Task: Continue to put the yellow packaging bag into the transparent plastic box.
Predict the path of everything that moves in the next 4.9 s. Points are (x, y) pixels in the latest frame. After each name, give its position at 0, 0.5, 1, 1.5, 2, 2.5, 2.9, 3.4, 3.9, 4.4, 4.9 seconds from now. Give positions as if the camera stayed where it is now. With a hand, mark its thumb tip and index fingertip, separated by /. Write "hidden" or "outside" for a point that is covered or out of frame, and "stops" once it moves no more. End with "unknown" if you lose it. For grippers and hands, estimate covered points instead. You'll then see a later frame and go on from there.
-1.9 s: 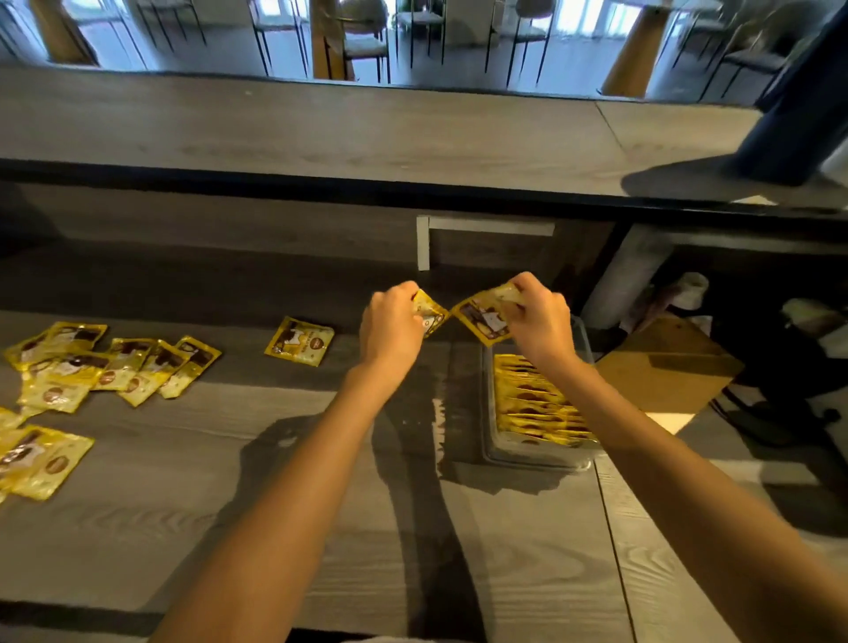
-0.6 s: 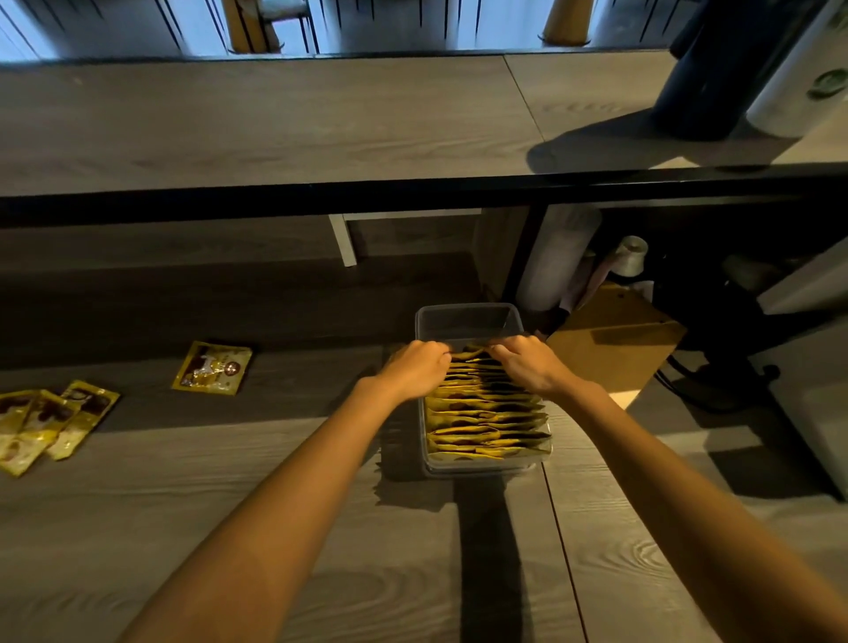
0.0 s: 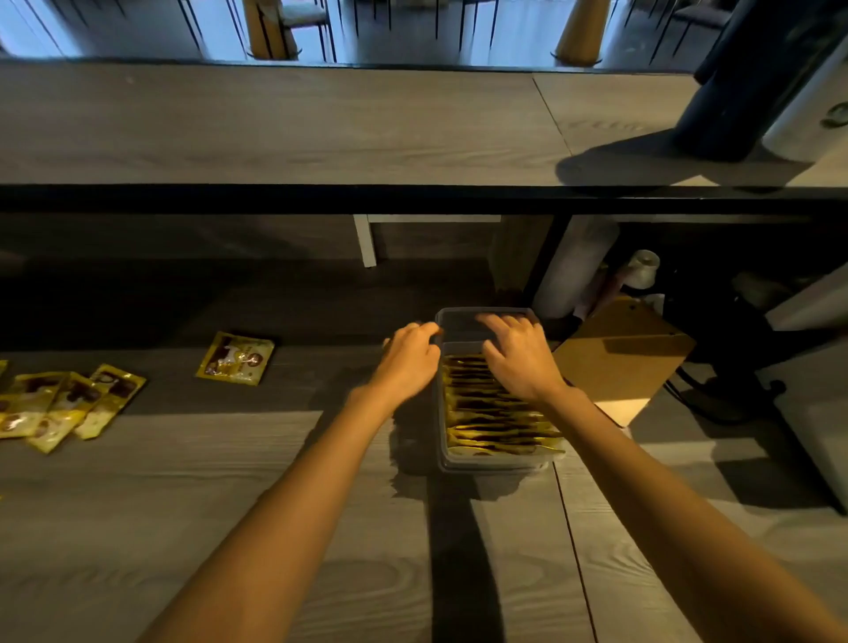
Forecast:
yellow packet: (236, 358) (236, 358) (232, 355) (254, 386) (320, 434) (331, 436) (344, 422) (430, 318) (526, 309) (503, 338) (494, 343)
yellow packet: (65, 411) (65, 411) (52, 409) (149, 415) (226, 476) (250, 495) (267, 476) (345, 346) (485, 327) (477, 346) (472, 348)
yellow packet: (110, 399) (110, 399) (110, 399) (187, 449) (204, 530) (194, 523) stops
left hand: (428, 342)/(438, 329) (195, 413)/(200, 388) (111, 412)/(92, 389) (166, 448)/(177, 442) (232, 478)/(235, 442) (257, 487)/(230, 417) (267, 457)/(268, 435) (317, 341)/(333, 331) (462, 322)/(478, 323) (466, 348)/(474, 346) (461, 340)/(465, 333)
right hand: (481, 336)/(475, 314) (275, 430)/(261, 410) (196, 414)/(199, 369) (233, 415)/(238, 409) (301, 450)/(315, 455) (321, 443)/(367, 417) (350, 395)/(359, 403) (444, 318)/(440, 309) (548, 313)/(548, 302) (507, 336)/(495, 333) (502, 339)/(489, 336)

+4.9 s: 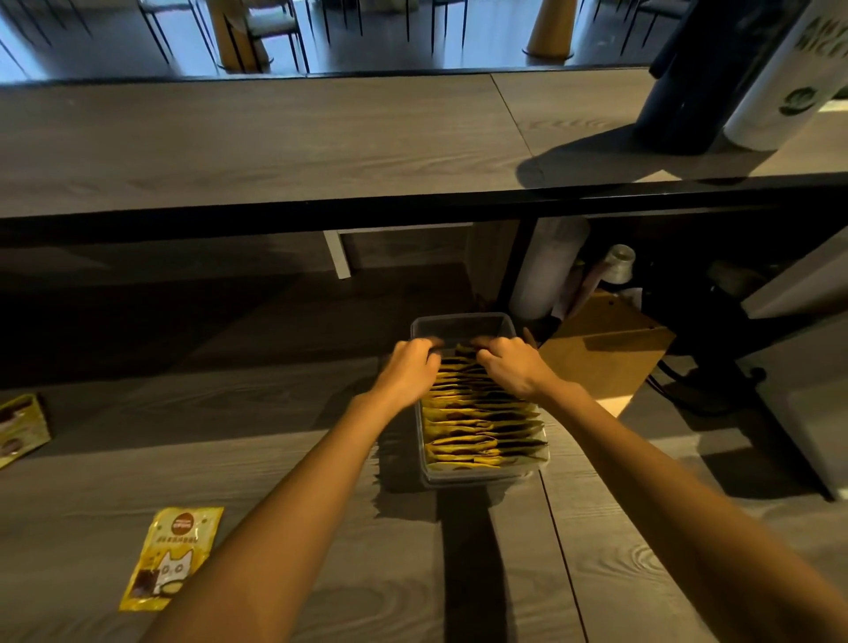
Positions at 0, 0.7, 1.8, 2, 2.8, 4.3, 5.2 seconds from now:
yellow packet: (172, 557) (199, 551) (136, 516) (188, 509) (246, 533) (492, 334) (477, 349)
yellow packet: outside outside (31, 564) (56, 553) (167, 560) (461, 337) (449, 353)
left hand: (436, 351)/(441, 342) (156, 518)/(174, 504) (67, 578)/(63, 538) (78, 579)/(90, 522) (176, 549)/(146, 507) (441, 332)/(457, 325) (426, 356)/(431, 371)
right hand: (478, 347)/(465, 344) (222, 549)/(201, 519) (123, 566)/(112, 523) (171, 538)/(177, 508) (248, 519)/(257, 479) (506, 332)/(493, 316) (495, 350)/(477, 342)

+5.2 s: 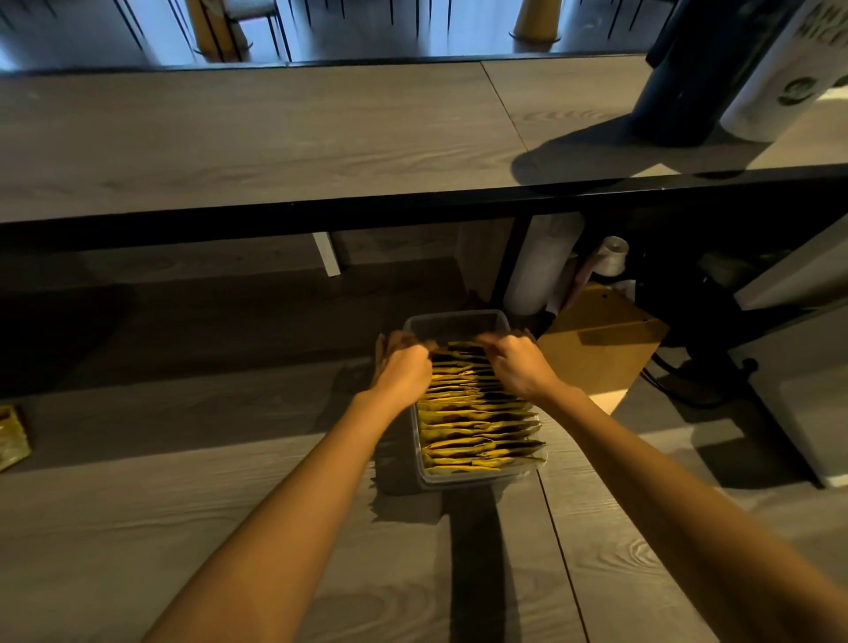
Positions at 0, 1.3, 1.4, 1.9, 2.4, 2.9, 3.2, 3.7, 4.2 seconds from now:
yellow packet: (11, 436) (11, 436) (11, 436) (11, 436) (46, 430) (214, 460) (310, 492) (373, 513) (369, 525)
yellow packet: outside outside outside outside outside (99, 524) (197, 540) (298, 515) (305, 528)
yellow packet: outside outside outside outside outside (34, 587) (147, 584) (256, 575) (250, 576)
yellow packet: outside outside outside outside outside (47, 527) (148, 546) hidden hidden
yellow packet: outside outside outside outside outside (125, 436) (225, 449) (326, 447) (324, 444)
yellow packet: outside outside outside outside outside outside (125, 485) (208, 483) (220, 479)
yellow packet: outside outside outside outside outside (40, 441) (156, 442) (264, 423) (264, 423)
left hand: (420, 356)/(426, 372) outside outside outside outside (30, 529)/(57, 504) (150, 526)/(171, 495) (237, 490)/(219, 453) (240, 596)/(267, 511)
right hand: (491, 349)/(472, 340) (11, 559)/(6, 517) outside outside outside (42, 520)/(68, 463) (138, 534)/(186, 466) (341, 488)/(334, 445) (317, 539)/(278, 490)

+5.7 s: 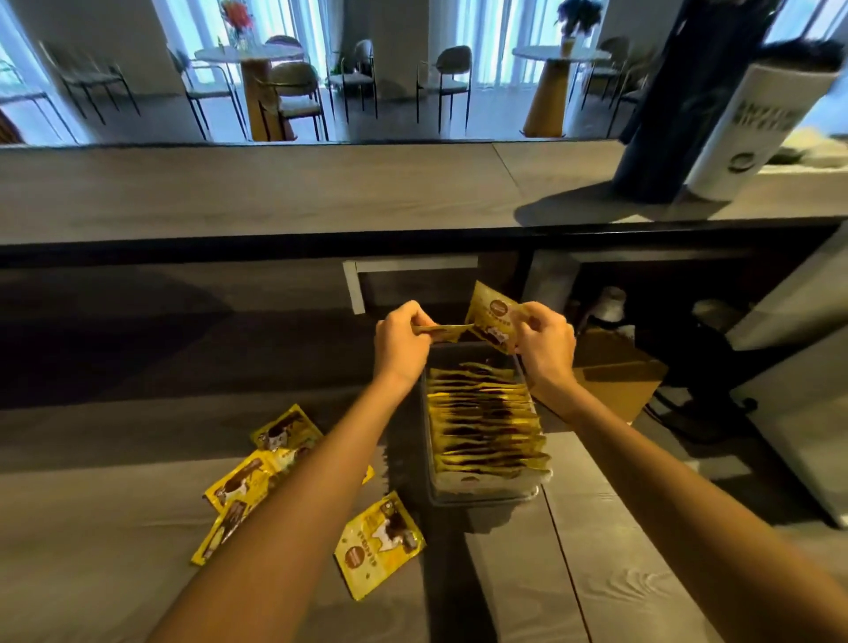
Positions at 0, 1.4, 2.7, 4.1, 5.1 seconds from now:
yellow packet: (378, 545) (378, 545) (402, 528) (511, 326) (492, 349)
yellow packet: (494, 317) (489, 353) (490, 359) hidden hidden
yellow packet: (447, 330) (452, 365) hidden hidden hidden
yellow packet: hidden (294, 482) (324, 508) (449, 333) (469, 358)
left hand: (427, 333)/(433, 332) (417, 368)/(421, 356) (334, 537)/(293, 471) (425, 331)/(428, 322) (449, 356)/(460, 343)
right hand: (515, 315)/(510, 312) (480, 368)/(481, 347) (385, 521)/(389, 479) (534, 346)/(526, 330) (518, 353)/(503, 337)

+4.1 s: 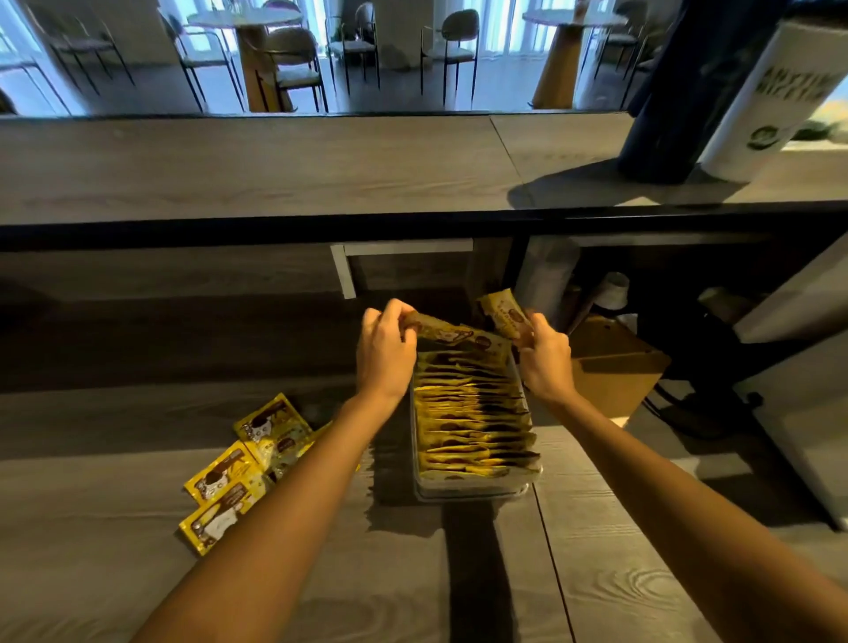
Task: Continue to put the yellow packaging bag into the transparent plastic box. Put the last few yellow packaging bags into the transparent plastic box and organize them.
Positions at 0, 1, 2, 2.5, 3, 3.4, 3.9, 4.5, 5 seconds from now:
yellow packet: (505, 316) (485, 335) hidden hidden hidden hidden hidden hidden hidden
yellow packet: (433, 326) (458, 350) hidden hidden hidden hidden hidden hidden hidden
yellow packet: (329, 457) (329, 457) (329, 457) (315, 463) (364, 495) (369, 513) (367, 470) (482, 320) (498, 302)
yellow packet: (220, 517) (220, 517) (220, 517) (241, 521) (299, 524) (299, 516) (293, 451) (406, 331) (436, 314)
left hand: (408, 323)/(412, 313) (437, 347)/(450, 333) (375, 351)/(381, 338) (245, 526)/(241, 484) (294, 558)/(266, 511) (312, 554)/(292, 470) (272, 463)/(277, 443) (379, 330)/(397, 323) (414, 315)/(426, 307)
right hand: (526, 339)/(518, 321) (509, 345)/(495, 327) (457, 368)/(454, 334) (332, 518)/(311, 474) (371, 522)/(372, 498) (388, 514)/(361, 448) (352, 451)/(356, 436) (501, 345)/(507, 333) (524, 326)/(525, 311)

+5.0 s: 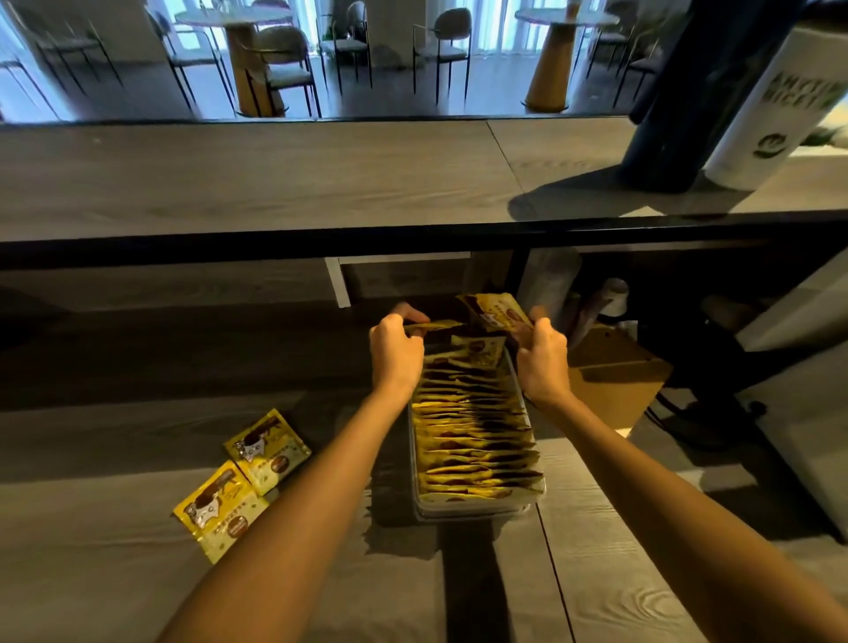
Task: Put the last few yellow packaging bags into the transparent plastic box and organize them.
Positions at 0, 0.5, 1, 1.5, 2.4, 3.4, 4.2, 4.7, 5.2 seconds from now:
yellow packet: (498, 313) (500, 332) (485, 348) (466, 352) (468, 389) (475, 387) stops
yellow packet: (435, 326) (441, 329) (446, 355) hidden hidden hidden hidden hidden hidden
yellow packet: (220, 509) (220, 509) (220, 509) (220, 509) (220, 509) (228, 522) (254, 535) (280, 471) (409, 352)
yellow packet: (268, 449) (268, 449) (268, 449) (268, 449) (268, 449) (290, 448) (329, 522) (339, 418) (477, 343)
left hand: (412, 328)/(424, 320) (419, 338)/(435, 321) (418, 371)/(439, 346) (450, 390)/(437, 364) (447, 429)/(437, 390) (233, 561)/(229, 514) (282, 554)/(260, 481) (263, 456)/(262, 453) (377, 350)/(387, 346)
right hand: (525, 339)/(526, 323) (526, 358)/(521, 347) (501, 358)/(494, 347) (486, 369)/(472, 342) (489, 414)/(473, 378) (298, 521)/(286, 482) (343, 534)/(360, 483) (349, 413)/(351, 413) (500, 348)/(494, 328)

